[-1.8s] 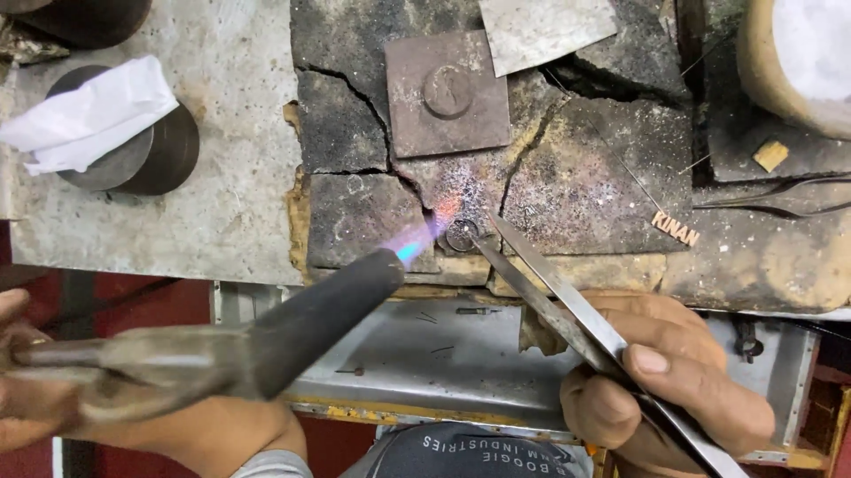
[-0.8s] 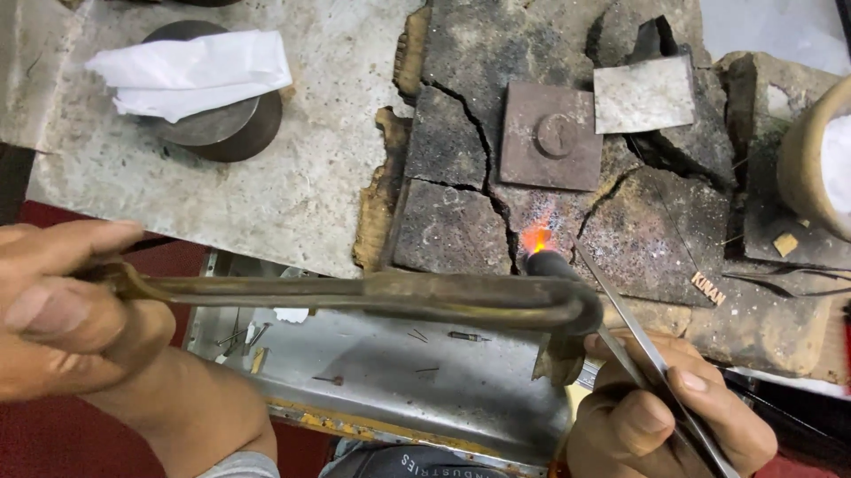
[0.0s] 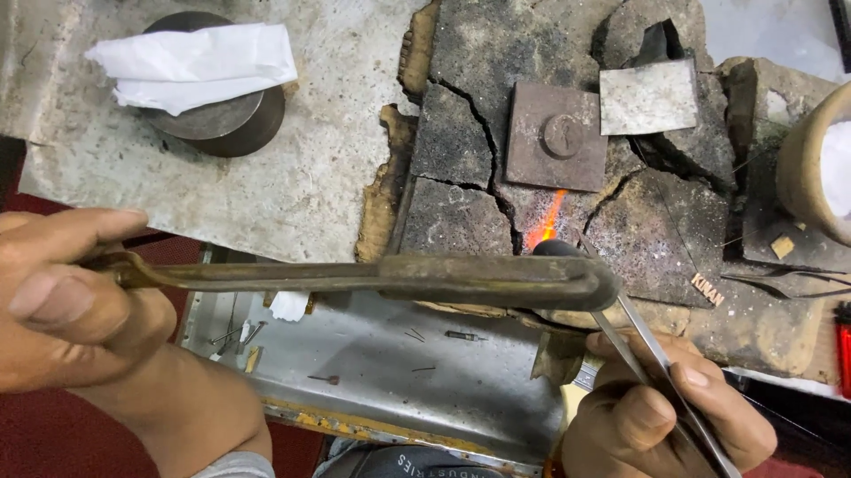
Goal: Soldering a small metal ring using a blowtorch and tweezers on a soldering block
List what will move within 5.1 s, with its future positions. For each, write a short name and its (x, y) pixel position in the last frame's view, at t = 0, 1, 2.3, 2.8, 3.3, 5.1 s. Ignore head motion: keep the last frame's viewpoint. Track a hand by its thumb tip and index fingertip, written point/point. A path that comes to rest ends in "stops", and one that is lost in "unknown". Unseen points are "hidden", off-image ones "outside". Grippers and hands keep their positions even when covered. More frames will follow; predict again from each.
brass blowtorch: (386, 276) (477, 286) (328, 334) hidden hidden hidden
long steel tweezers: (660, 374) (782, 392) (655, 379) (646, 371) stops
left hand: (104, 268)/(131, 207) (261, 256)/(286, 217) outside/(83, 267) unknown
right hand: (664, 401)/(696, 384) (804, 405)/(828, 409) (669, 402)/(698, 399) (658, 401)/(690, 391) stops

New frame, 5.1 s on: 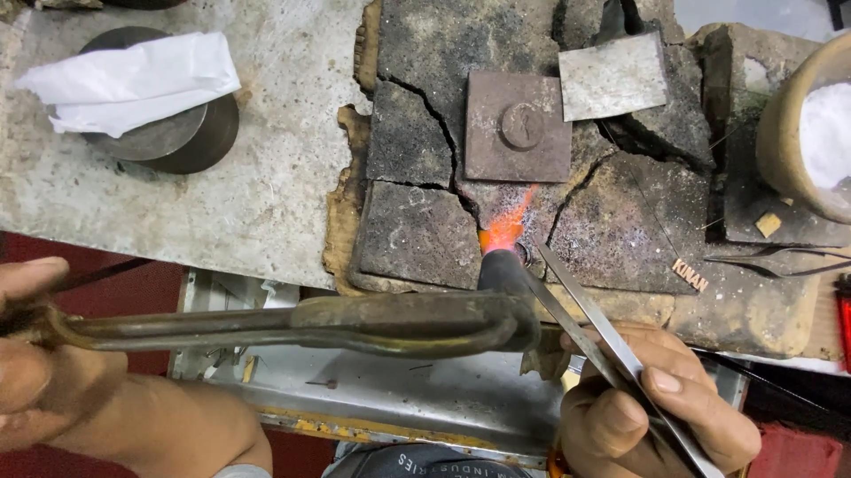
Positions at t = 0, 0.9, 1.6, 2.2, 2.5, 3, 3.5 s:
right hand: (631, 395)/(672, 386) (631, 391)/(671, 379) (633, 386)/(665, 373) (626, 379)/(668, 368) (631, 383)/(673, 375) (628, 394)/(673, 384) (630, 394)/(670, 385)

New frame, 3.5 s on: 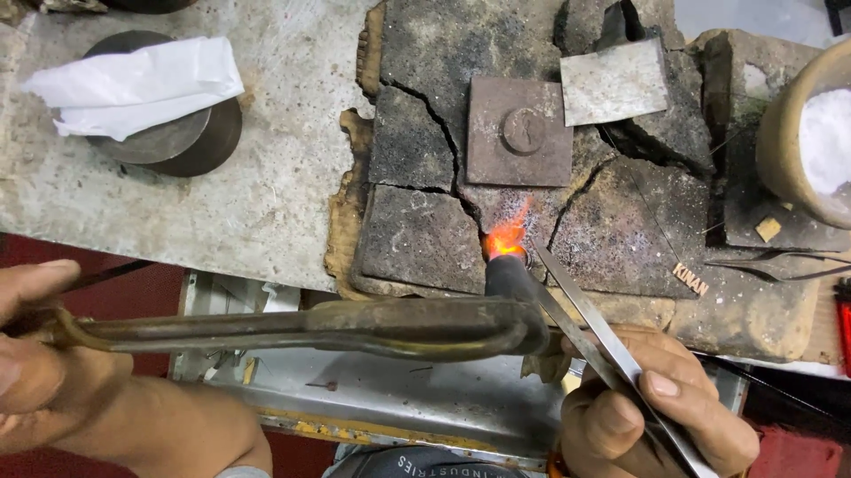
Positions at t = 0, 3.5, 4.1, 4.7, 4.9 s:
brass blowtorch: (312, 325) (441, 315) (472, 306) (329, 306) hidden
long steel tweezers: (622, 369) (741, 397) (749, 387) (754, 388) (652, 375)
left hand: outside/(63, 290) (185, 266)/(240, 255) (245, 298)/(274, 241) (44, 326)/(126, 261) unknown
right hand: (631, 397)/(671, 388) (762, 425)/(749, 392) (753, 422)/(770, 390) (793, 426)/(761, 404) (668, 417)/(705, 397)

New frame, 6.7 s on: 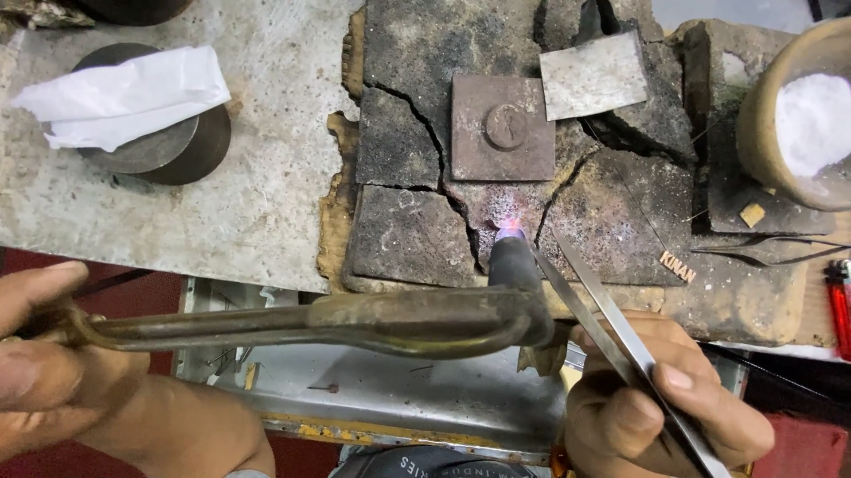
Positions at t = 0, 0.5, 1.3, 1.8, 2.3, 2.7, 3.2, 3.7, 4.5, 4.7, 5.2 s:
brass blowtorch: (319, 321) (330, 316) (344, 313) (280, 287) (247, 272) (294, 295) (348, 237) (321, 270) (342, 242) (330, 237) (317, 229)
long steel tweezers: (630, 361) (645, 375) (627, 377) (618, 370) (629, 346) (646, 363) (656, 354) (648, 353) (658, 357) (651, 364) (675, 361)
left hand: outside/(74, 278) outside/(78, 273) (32, 350)/(102, 272) outside/(65, 286) outside/(41, 277) outside/(57, 280) (109, 259)/(147, 243) (18, 301)/(88, 236) (19, 275)/(119, 238) (14, 267)/(116, 226) (19, 253)/(118, 220)
right hand: (645, 399)/(679, 381) (666, 418)/(697, 400) (639, 413)/(662, 388) (635, 393)/(662, 384) (622, 379)/(675, 355) (667, 388)/(698, 375) (659, 372)/(703, 355) (653, 377)/(697, 362) (668, 387)/(710, 377) (654, 386)/(696, 377) (680, 383)/(720, 378)

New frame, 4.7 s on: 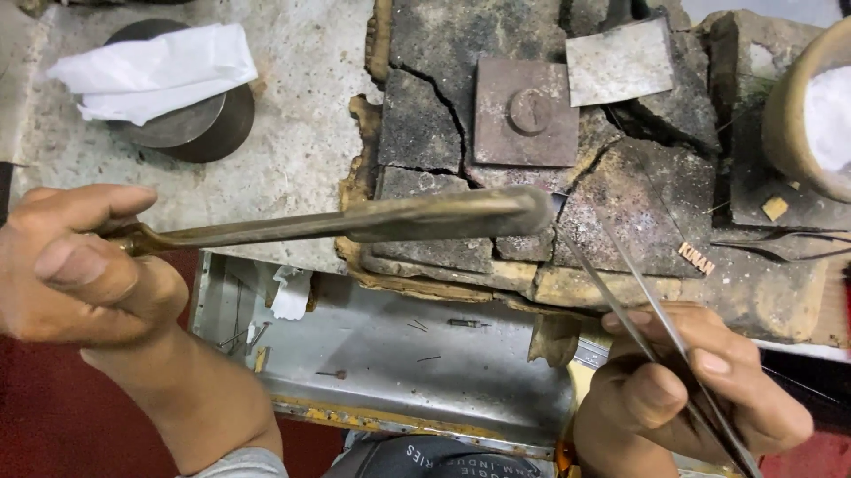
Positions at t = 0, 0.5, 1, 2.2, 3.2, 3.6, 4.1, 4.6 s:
brass blowtorch: (346, 223) (332, 215) (363, 218) (403, 202) (394, 208) (346, 190) (384, 227) (276, 185)
long steel tweezers: (668, 356) (693, 354) (658, 351) (688, 327) (734, 331) (699, 338) (673, 345) (651, 327)
left hand: (44, 238)/(138, 205) (49, 225)/(140, 199) (57, 231)/(145, 209) (82, 215)/(166, 199) (62, 220)/(159, 194) (20, 245)/(124, 227) (140, 218)/(190, 224) (1, 230)/(91, 235)
right hand: (671, 378)/(713, 371) (698, 375)/(738, 372) (675, 403)/(714, 383) (713, 407)/(707, 356) (748, 426)/(753, 349) (693, 379)/(755, 350) (656, 365)/(703, 341) (616, 340)/(667, 320)

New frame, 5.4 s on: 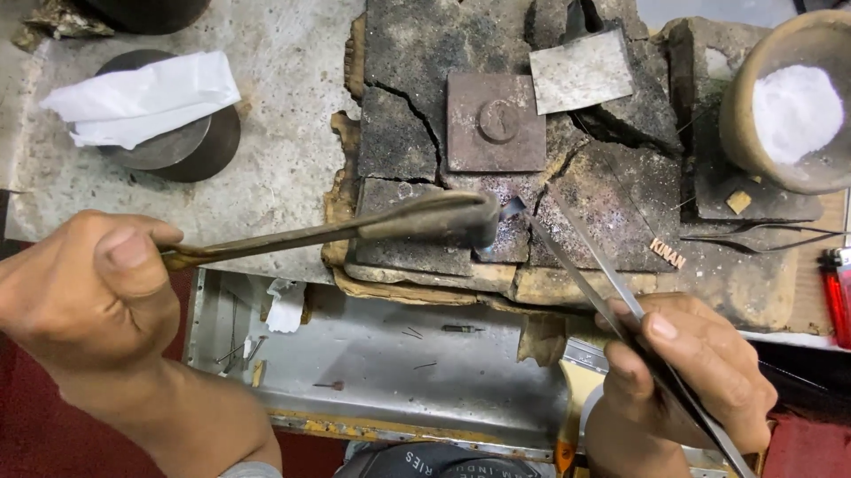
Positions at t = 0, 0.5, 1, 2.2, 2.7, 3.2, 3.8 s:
brass blowtorch: (346, 231) (322, 221) (327, 304) (349, 322) (349, 312) (350, 310) (360, 322)
long steel tweezers: (636, 335) (634, 334) (674, 331) (667, 330) (671, 327) stops
left hand: (116, 225)/(164, 245) (74, 233)/(152, 233) (10, 327)/(92, 271) (40, 349)/(107, 264) (27, 333)/(108, 255) (46, 337)/(112, 259) (43, 327)/(128, 252)
right hand: (624, 356)/(661, 332) (631, 361)/(659, 335) (682, 362)/(722, 340) (673, 368)/(717, 334) (682, 363)/(722, 326) (680, 367)/(721, 338) (680, 373)/(723, 339)

